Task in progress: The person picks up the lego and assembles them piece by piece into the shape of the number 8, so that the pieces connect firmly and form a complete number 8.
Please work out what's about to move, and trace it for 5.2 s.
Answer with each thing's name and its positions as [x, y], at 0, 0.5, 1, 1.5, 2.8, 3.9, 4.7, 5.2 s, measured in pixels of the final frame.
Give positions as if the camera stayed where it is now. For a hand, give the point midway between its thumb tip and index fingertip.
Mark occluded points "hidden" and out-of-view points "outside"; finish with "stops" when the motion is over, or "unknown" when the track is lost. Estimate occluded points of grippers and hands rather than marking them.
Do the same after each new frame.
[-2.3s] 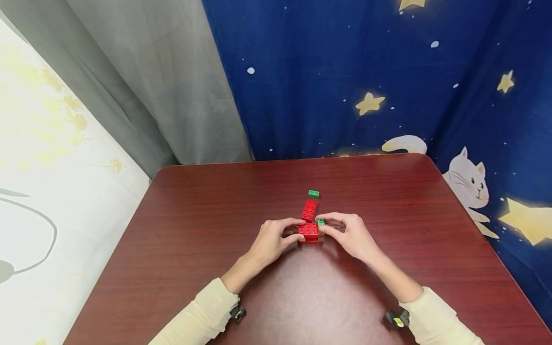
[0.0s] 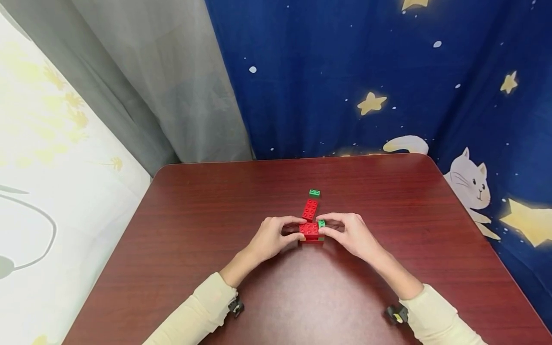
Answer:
green lego brick: [315, 194] [315, 194] [315, 194] [316, 193] [303, 194] [301, 219] [302, 223] [304, 224]
left hand: [301, 231] [297, 208] [303, 193] [311, 188] [301, 193] [298, 221] [301, 226] [302, 227]

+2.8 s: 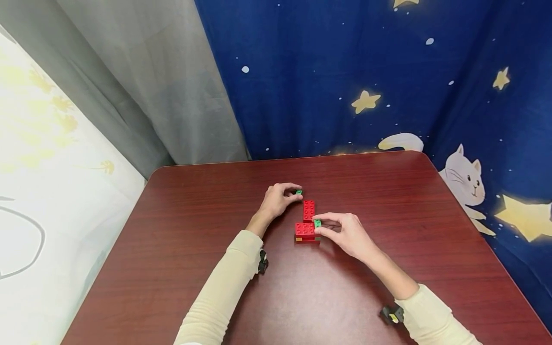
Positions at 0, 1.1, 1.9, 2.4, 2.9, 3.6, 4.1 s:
green lego brick: [298, 194] [296, 219] [297, 223] stops
left hand: [297, 193] [294, 221] [297, 227] stops

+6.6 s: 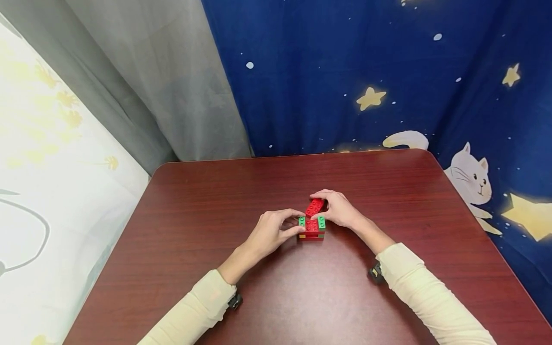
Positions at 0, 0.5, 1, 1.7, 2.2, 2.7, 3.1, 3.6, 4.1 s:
red lego brick: [315, 207] [313, 209] [317, 201] [314, 215] stops
right hand: [306, 207] [310, 209] [316, 204] [312, 218] stops

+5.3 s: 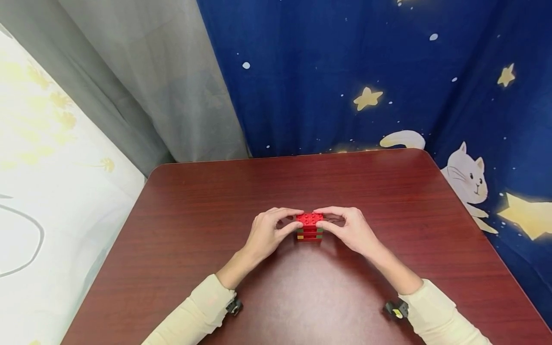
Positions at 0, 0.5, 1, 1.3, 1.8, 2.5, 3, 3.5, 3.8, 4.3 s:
green lego brick: [320, 230] [320, 230] [320, 230] [320, 230] [320, 233] [320, 237] [320, 239] [317, 235] [314, 224] [310, 212]
green lego brick: [300, 231] [300, 231] [300, 231] [300, 231] [300, 234] [299, 238] [299, 239] [297, 235] [295, 225] [292, 215]
red lego brick: [310, 219] [310, 220] [309, 220] [310, 220] [309, 220] [310, 228] [310, 229] [307, 225] [303, 214] [300, 206]
left hand: [299, 220] [298, 220] [298, 221] [298, 219] [295, 226] [297, 235] [297, 236] [293, 233] [290, 227] [290, 222]
right hand: [310, 220] [311, 221] [310, 221] [310, 219] [314, 227] [313, 235] [313, 236] [311, 235] [308, 228] [304, 221]

